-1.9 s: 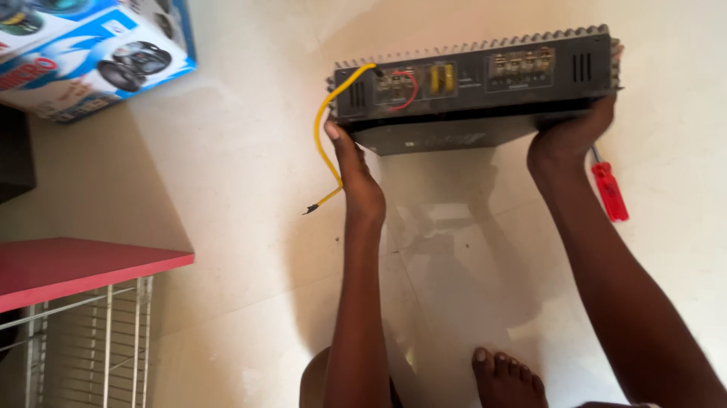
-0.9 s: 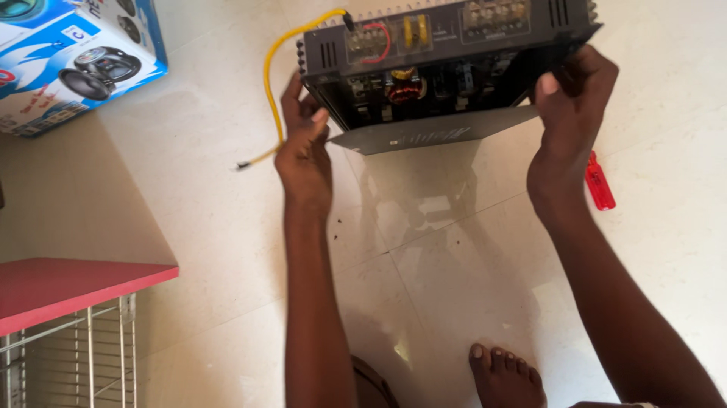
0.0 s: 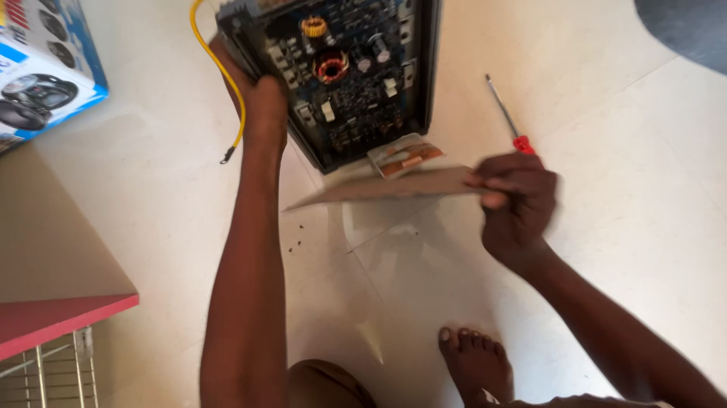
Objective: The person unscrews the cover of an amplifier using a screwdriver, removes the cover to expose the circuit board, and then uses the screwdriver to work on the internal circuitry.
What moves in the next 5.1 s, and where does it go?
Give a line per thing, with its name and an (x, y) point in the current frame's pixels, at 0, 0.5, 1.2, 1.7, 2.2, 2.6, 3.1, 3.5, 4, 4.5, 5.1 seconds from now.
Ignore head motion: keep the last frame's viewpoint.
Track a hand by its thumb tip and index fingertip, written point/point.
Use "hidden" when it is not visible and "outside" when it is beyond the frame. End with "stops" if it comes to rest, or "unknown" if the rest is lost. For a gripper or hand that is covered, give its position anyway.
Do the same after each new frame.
amplifier with circuit board and yellow wire: (346, 74) (341, 109) (342, 166) (347, 174) (342, 164) (377, 222) stops
black Convex cover plate: (392, 187) (619, 247) (639, 241) (619, 238) (613, 242) (654, 251) stops
orange and white plastic packet: (406, 156) (406, 156) (406, 156) (406, 156) (406, 156) (406, 156) (460, 261) outside (414, 371) (505, 374) (579, 325)
left hand: (265, 82)/(219, 30) (270, 87)/(263, 71) (261, 155)/(255, 146) (249, 145)/(266, 161) (270, 167)/(266, 174) (283, 233)/(281, 248) (446, 340)/(442, 342) (382, 319)/(431, 318) (412, 331)/(406, 317) (390, 320)/(397, 313) (412, 342)/(424, 337)
right hand: (489, 201)/(507, 180) (441, 348)/(432, 322) (448, 375)/(437, 356) (447, 383)/(443, 369) (447, 378)/(446, 367) (494, 299)/(503, 270) (461, 256)/(476, 229) (468, 363)/(462, 356) (455, 311)/(448, 296) (518, 308)/(508, 291) (580, 313)/(576, 298)

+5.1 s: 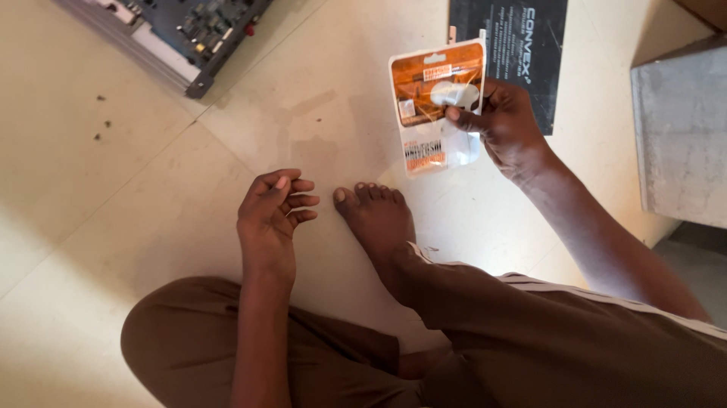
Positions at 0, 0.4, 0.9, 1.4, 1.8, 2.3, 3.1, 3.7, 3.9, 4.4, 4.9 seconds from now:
amplifier with circuit board and yellow wire: (176, 23) (176, 23) (176, 23) (176, 23) (176, 23) outside outside outside outside stops
orange and white plastic packet: (438, 108) (444, 86) (429, 96) (448, 177) (461, 170) stops
left hand: (279, 181)/(294, 174) (276, 183)/(289, 178) (286, 181)/(297, 178) (287, 175)/(294, 175) (228, 88)/(219, 98) (207, 71)/(147, 58) (224, 109)/(166, 72) (227, 113)/(159, 82) (271, 24)/outside (273, 3)/outside (277, 4)/outside
right hand: (450, 112)/(447, 98) (458, 84)/(453, 83) (446, 94)/(440, 89) (449, 155)/(450, 135) (447, 40)/(457, 24) (443, 6)/outside outside outside outside outside outside

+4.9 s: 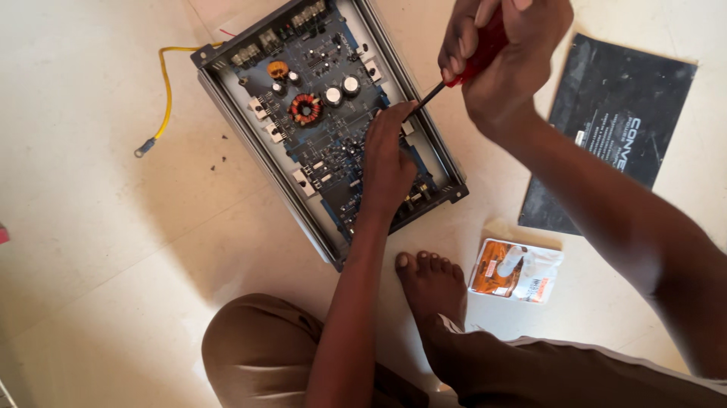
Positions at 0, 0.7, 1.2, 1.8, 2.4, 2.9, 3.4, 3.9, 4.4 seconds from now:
red-handled screwdriver: (460, 70) (416, 118) (434, 119) (433, 112) (449, 100) (465, 80) (451, 103) (441, 121) (460, 111)
left hand: (393, 158)/(412, 104) (397, 130)/(393, 118) (401, 130)/(395, 112) (413, 142)/(398, 113) (413, 142)/(406, 116) (412, 144)/(405, 117) (432, 145)/(421, 114) (438, 147)/(427, 118) (438, 148)/(429, 117)
right hand: outside/(485, 33) (421, 59)/(418, 86) (476, 45)/(454, 67) (475, 47)/(459, 64) (494, 59)/(503, 67) (417, 268)/(415, 250) (434, 290)/(426, 269) (432, 288)/(427, 271) (430, 286)/(427, 271)

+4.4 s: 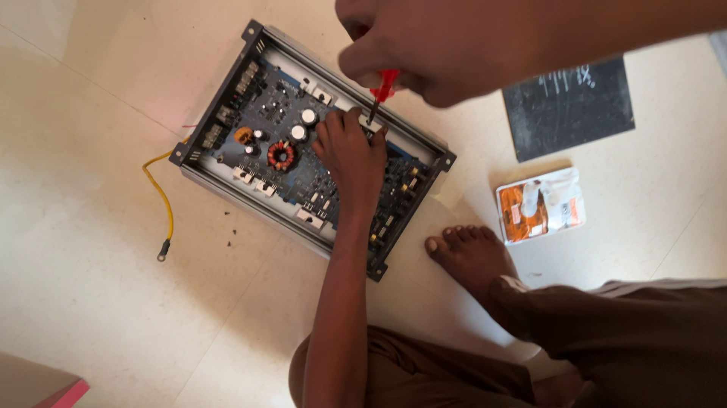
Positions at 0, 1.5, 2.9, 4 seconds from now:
red-handled screwdriver: (384, 88) (384, 81) (374, 81) (336, 102)
right hand: (448, 252)/(438, 241) (451, 256)/(438, 244) (455, 255)/(442, 244) (309, 123)/(325, 106)

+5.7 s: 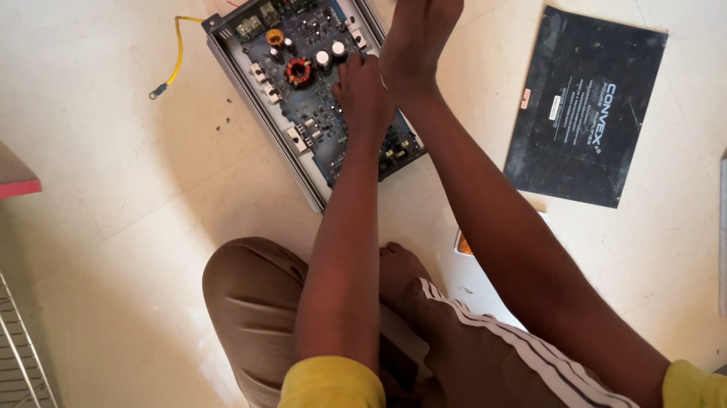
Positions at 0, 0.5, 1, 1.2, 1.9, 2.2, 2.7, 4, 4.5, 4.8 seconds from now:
amplifier with circuit board and yellow wire: (321, 86) (321, 86) (321, 86) (321, 86) (321, 86) (321, 86) (321, 86) (328, 89) (333, 88) (341, 88)
red-handled screwdriver: hidden hidden (397, 22) (389, 11) (396, 28) (405, 13) (452, 49) (305, 95) (293, 93) (283, 99)
small metal clamp with screw: (393, 82) (393, 82) (393, 82) (392, 80) (388, 73) (386, 70) (353, 107) (253, 198) stops
left hand: (386, 88)/(381, 71) (401, 96)/(386, 76) (392, 83)/(380, 70) (397, 84)/(381, 72) (380, 80)/(380, 65) (393, 75)/(375, 58) (370, 99)/(340, 103) (326, 153)/(292, 127) (321, 154)/(294, 127) (319, 144)/(279, 131)

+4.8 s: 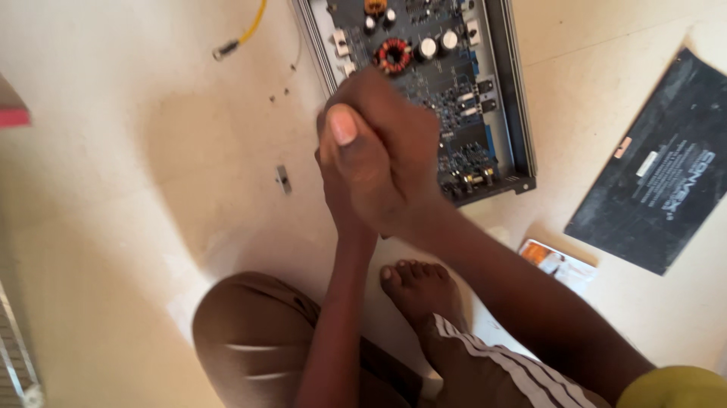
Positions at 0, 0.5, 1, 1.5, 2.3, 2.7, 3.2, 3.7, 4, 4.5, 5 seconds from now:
amplifier with circuit board and yellow wire: (415, 91) (401, 91) (410, 92) (416, 109) stops
red-handled screwdriver: (385, 122) (355, 137) (321, 153) (339, 131) (361, 129) (381, 127) (384, 132) (367, 126) (382, 125) (372, 124) (370, 113)
left hand: (375, 150)/(334, 125) (377, 156)/(352, 129) (355, 145)/(356, 143) (360, 148)/(366, 144) (358, 152)/(358, 152) (368, 150)/(368, 135) (366, 146)/(359, 157) (364, 145)/(362, 141) (368, 154)/(356, 138) (364, 162)/(349, 129) (366, 163)/(348, 134)
right hand: (353, 121)/(343, 135) (328, 140)/(340, 164) (352, 123)/(322, 141) (347, 161)/(365, 140) (361, 158)/(367, 139) (374, 150)/(390, 127) (360, 155)/(368, 134) (368, 152)/(371, 139) (371, 144)/(377, 128) (362, 145)/(366, 128) (357, 146)/(361, 133)

